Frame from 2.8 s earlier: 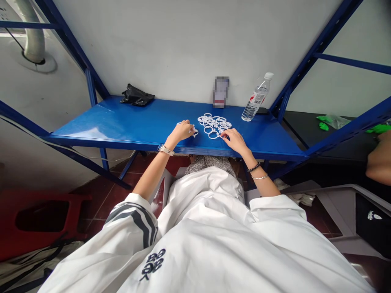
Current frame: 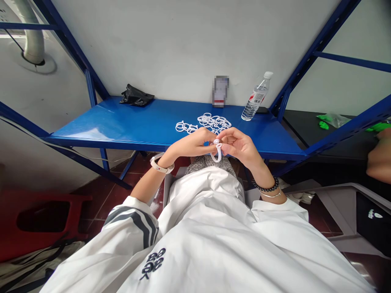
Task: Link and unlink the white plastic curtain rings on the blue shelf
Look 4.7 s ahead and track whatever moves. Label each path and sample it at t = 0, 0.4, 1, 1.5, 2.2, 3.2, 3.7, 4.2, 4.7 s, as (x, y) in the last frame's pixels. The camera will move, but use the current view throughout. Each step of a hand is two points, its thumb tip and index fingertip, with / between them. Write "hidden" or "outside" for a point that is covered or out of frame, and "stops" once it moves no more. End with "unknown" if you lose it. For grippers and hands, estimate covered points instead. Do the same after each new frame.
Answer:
left hand: (229, 148)/(214, 156) (230, 150)/(209, 152) (229, 146)/(211, 153) (231, 147)/(207, 148) (216, 147)/(209, 153) (231, 158)/(215, 153) (231, 163)/(221, 147) (222, 159)/(213, 148) (223, 160)/(214, 149)
right hand: (221, 146)/(217, 139) (215, 150)/(217, 144) (212, 151)/(217, 145) (212, 149)/(217, 145) (213, 146)/(219, 146) (234, 144)/(231, 143) (232, 144)/(229, 141) (225, 148)/(219, 149) (226, 147)/(222, 150)

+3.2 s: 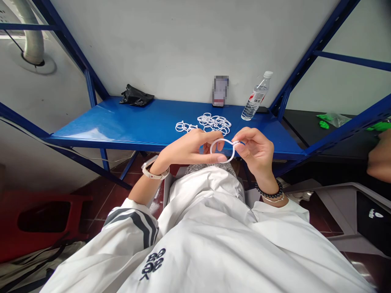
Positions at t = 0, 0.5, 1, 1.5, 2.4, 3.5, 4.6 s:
white plastic curtain ring: (222, 151) (220, 146) (214, 147) (215, 148) (214, 151) (214, 149) (217, 150)
left hand: (231, 158)/(215, 153) (231, 163)/(220, 147) (221, 159)/(213, 148) (223, 160)/(214, 149) (222, 163)/(213, 152) (222, 159)/(213, 150) (224, 158)/(216, 151)
right hand: (234, 144)/(231, 143) (231, 144)/(229, 141) (224, 148)/(219, 148) (226, 147)/(221, 150) (226, 148)/(222, 153) (224, 147)/(221, 151) (228, 144)/(226, 153)

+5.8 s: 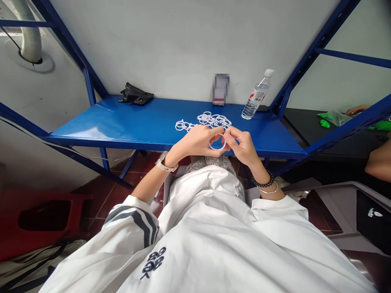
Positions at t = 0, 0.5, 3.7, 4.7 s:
white plastic curtain ring: (217, 142) (217, 133) hidden hidden
left hand: (222, 147)/(216, 142) (225, 141)/(219, 134) unknown
right hand: (224, 134)/(226, 145) (224, 126)/(223, 136) (220, 116)/(219, 117) (210, 119)/(211, 113)

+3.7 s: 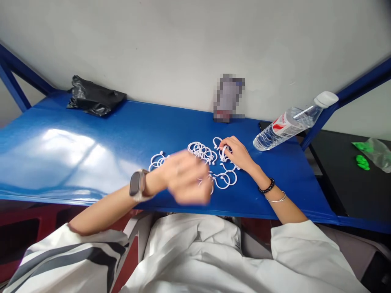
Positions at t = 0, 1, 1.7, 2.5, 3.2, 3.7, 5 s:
white plastic curtain ring: hidden (206, 148) (209, 155) (208, 152) (181, 136) (176, 135) (176, 135)
right hand: (222, 147)/(220, 150) (205, 163)/(208, 152) (214, 161)/(211, 152) (216, 157)/(214, 153) (214, 158)/(211, 155) (216, 156)/(216, 158) (217, 155)/(216, 156)

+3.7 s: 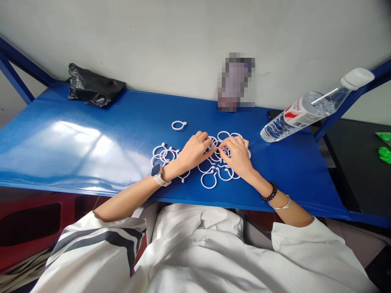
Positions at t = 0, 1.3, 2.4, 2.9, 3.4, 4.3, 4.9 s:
white plastic curtain ring: hidden (212, 146) (214, 151) (192, 131) hidden hidden (191, 134)
white plastic curtain ring: hidden hidden hidden hidden (210, 146) (210, 146) (185, 134)
left hand: (214, 147)/(209, 147) (213, 144)/(210, 142) (219, 160)/(217, 144) (199, 135)/(196, 127) (209, 141)/(206, 139) (207, 141)/(203, 147) (188, 129)/(187, 129)
right hand: (220, 147)/(220, 150) (221, 147)/(220, 148) (222, 148)/(220, 154) (222, 153)/(219, 152) (220, 152)/(213, 155) (220, 149)/(216, 146) (213, 155)/(214, 154)

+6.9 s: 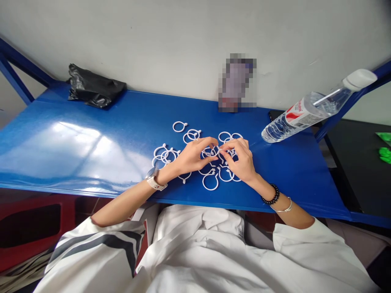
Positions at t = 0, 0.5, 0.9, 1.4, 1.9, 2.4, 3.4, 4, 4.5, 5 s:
white plastic curtain ring: (211, 151) (195, 136) (195, 136) (194, 135) (193, 135) (193, 135) (193, 135) (193, 135) (193, 135) hidden
white plastic curtain ring: hidden (207, 148) (210, 150) (214, 143) (214, 149) (201, 140) (201, 143) (201, 143) hidden hidden
white plastic curtain ring: hidden hidden hidden (214, 158) (214, 158) (214, 158) (215, 157) (214, 158) (211, 155) (210, 148)
left hand: (218, 155)/(217, 147) (195, 139)/(199, 133) (209, 146)/(209, 141) (213, 151)/(210, 149) (217, 158)/(209, 154) (204, 143)/(201, 141) (222, 159)/(215, 162) (219, 157)/(218, 153) (213, 149)/(213, 150) (207, 142)/(205, 145)
right hand: (222, 149)/(221, 152) (211, 160)/(206, 155) (216, 155)/(212, 157) (220, 149)/(220, 145) (221, 151)/(222, 157) (218, 152)/(219, 153) (219, 154)/(216, 155) (214, 159)/(215, 157) (216, 156)/(212, 152) (217, 175)/(207, 175)

